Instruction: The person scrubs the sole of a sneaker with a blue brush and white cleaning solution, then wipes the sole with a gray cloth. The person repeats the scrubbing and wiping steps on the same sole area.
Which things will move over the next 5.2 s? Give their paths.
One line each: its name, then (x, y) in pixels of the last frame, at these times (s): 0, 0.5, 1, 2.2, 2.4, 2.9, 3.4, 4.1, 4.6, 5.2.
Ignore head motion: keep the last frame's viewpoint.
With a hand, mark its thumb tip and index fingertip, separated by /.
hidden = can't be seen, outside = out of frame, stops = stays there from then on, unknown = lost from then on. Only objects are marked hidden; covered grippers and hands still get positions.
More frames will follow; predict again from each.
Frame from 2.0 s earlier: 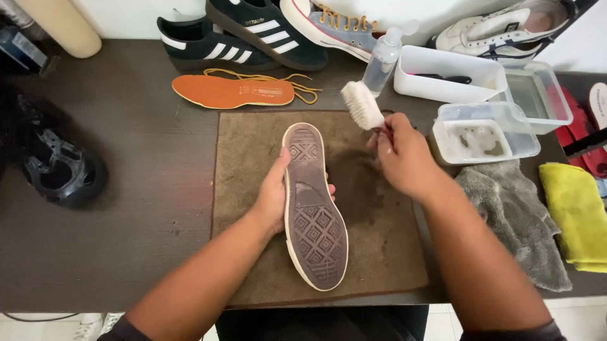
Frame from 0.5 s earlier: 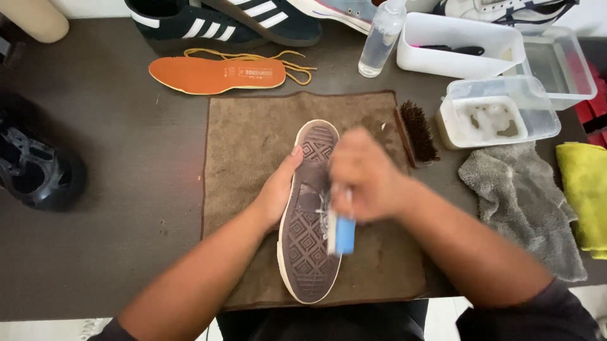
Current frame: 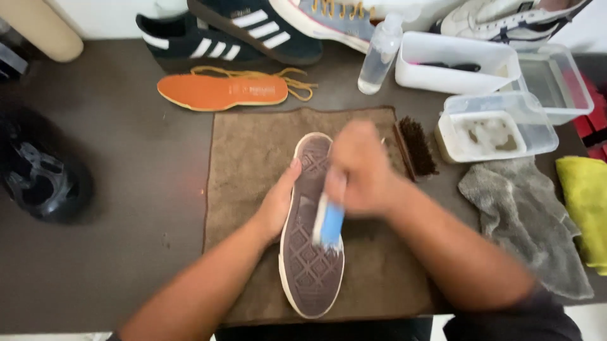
blue scrub brush with white bristles: (331, 210) (335, 209) (328, 189) (343, 171) (314, 212) (342, 170) (310, 222) (323, 211) (341, 169) (347, 172)
left hand: (299, 160)/(327, 169) (302, 164)/(332, 176) (299, 166)/(331, 176) (299, 167)/(336, 181) (293, 165)/(322, 174) (303, 165)/(336, 175) (294, 163)/(317, 168) (300, 167)/(328, 172) (307, 168)/(334, 179) (299, 172)/(332, 178)
right hand: (326, 174)/(345, 178) (330, 176)/(345, 182) (338, 158)/(350, 172) (349, 139)/(365, 149) (303, 178)/(332, 188) (344, 134)/(358, 147) (292, 189)/(317, 194) (312, 180)/(334, 189) (346, 138)/(365, 150) (348, 138)/(372, 147)

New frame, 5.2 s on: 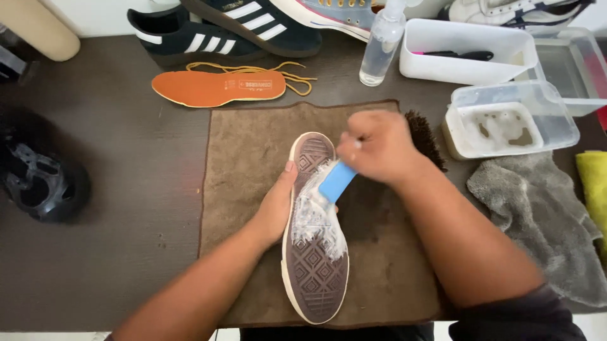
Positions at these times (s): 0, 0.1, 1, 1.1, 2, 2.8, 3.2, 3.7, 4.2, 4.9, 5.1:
blue scrub brush with white bristles: (343, 171) (324, 190) (342, 177) (320, 197) (348, 162) (336, 192) (325, 228) (348, 174) (315, 203) (296, 217) (330, 164)
left hand: (294, 171)/(330, 176) (293, 167)/(326, 170) (295, 170)/(328, 173) (291, 166)/(326, 172) (296, 174)/(331, 180) (297, 163)/(331, 168) (295, 165)/(333, 167) (301, 166)/(336, 165) (298, 167)/(327, 166) (301, 164)/(333, 174) (301, 160)/(333, 180)
right hand: (344, 135)/(369, 144) (324, 155)/(340, 161) (342, 140)/(368, 152) (316, 168)/(342, 170) (353, 129)/(375, 140) (320, 164)/(339, 168) (307, 192)/(331, 195) (345, 139)/(364, 149) (303, 167)/(319, 178) (284, 172)/(299, 188) (334, 130)/(351, 138)

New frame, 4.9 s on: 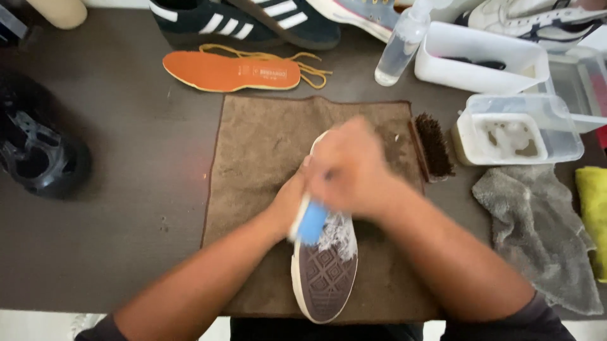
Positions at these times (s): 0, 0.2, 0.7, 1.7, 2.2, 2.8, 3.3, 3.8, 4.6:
blue scrub brush with white bristles: (315, 210) (347, 161) (313, 217) (317, 215) (357, 174) (340, 215) (357, 193) (356, 212) (348, 201)
left hand: (318, 159)/(348, 171) (320, 155)/(350, 177) (319, 183)/(320, 162) (308, 160)/(338, 176) (317, 169)/(342, 177) (303, 161)/(332, 180) (311, 166)/(336, 167) (313, 169)/(334, 168) (311, 171)/(331, 172)
right hand: (306, 165)/(320, 182) (354, 127)/(371, 137) (302, 168)/(328, 186) (323, 166)/(338, 177) (360, 140)/(374, 152) (331, 185)/(336, 194) (359, 158)/(371, 171) (356, 178)/(372, 190) (349, 165)/(363, 175)

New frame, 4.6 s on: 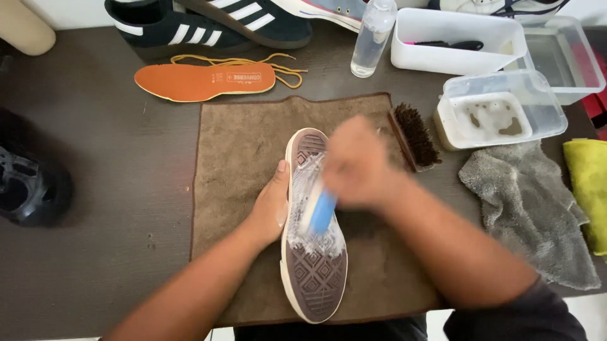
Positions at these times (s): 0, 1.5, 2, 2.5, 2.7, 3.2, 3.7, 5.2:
blue scrub brush with white bristles: (324, 199) (311, 195) (299, 191) (308, 183) (293, 213) (318, 191) (310, 211) (341, 178)
left hand: (288, 172)/(311, 169) (290, 168)/(323, 172) (292, 172)/(318, 166) (293, 177)/(316, 170) (293, 179)/(318, 172) (282, 173)/(311, 172) (285, 156)/(315, 185) (287, 178)/(311, 177)
right hand: (322, 163)/(337, 171) (305, 161)/(313, 168) (297, 160)/(305, 169) (310, 150)/(318, 158) (290, 167)/(312, 178) (313, 163)/(325, 171) (307, 189)/(312, 187) (342, 143)/(361, 153)

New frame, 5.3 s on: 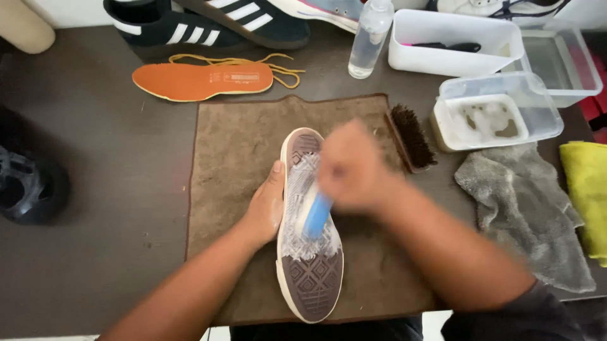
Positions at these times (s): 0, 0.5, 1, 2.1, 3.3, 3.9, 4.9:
blue scrub brush with white bristles: (320, 203) (330, 193) (308, 211) (310, 189) (292, 227) (369, 134) (363, 136)
left hand: (282, 173)/(310, 172) (281, 173)/(309, 173) (281, 174)/(306, 170) (280, 170)/(303, 159) (277, 168)/(301, 160) (282, 168)/(308, 158) (270, 165)/(296, 181)
right hand: (319, 168)/(331, 174) (331, 156)/(349, 168) (312, 169)/(319, 182) (308, 154)/(316, 165) (289, 202)/(305, 207) (376, 135)/(382, 143) (424, 185)/(432, 168)

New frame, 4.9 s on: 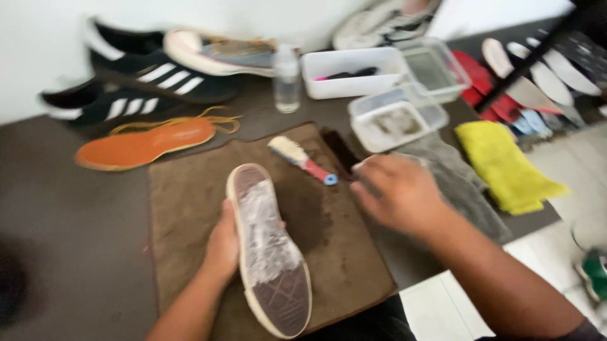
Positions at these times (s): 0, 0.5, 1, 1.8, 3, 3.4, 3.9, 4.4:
sneaker with brown patterned sole: (267, 249) (262, 241) (265, 244) (276, 274) (274, 270) (269, 247) (269, 258) (261, 263)
gray cloth: (455, 182) (428, 181) (430, 193) (251, 229) (271, 223) (299, 213) (273, 216) (276, 231)
left hand: (224, 202)/(253, 210) (228, 196)/(271, 206) (227, 197)/(269, 204) (228, 190)/(254, 197) (231, 204)/(247, 192) (230, 205)/(244, 191) (222, 208)/(239, 200) (225, 204)/(243, 188)
right hand: (355, 188)/(357, 172) (417, 193)/(422, 165) (429, 190)/(433, 181) (254, 252)/(242, 206) (266, 218)/(285, 214) (305, 190)/(307, 170) (266, 256)/(247, 235) (280, 193)/(269, 159)

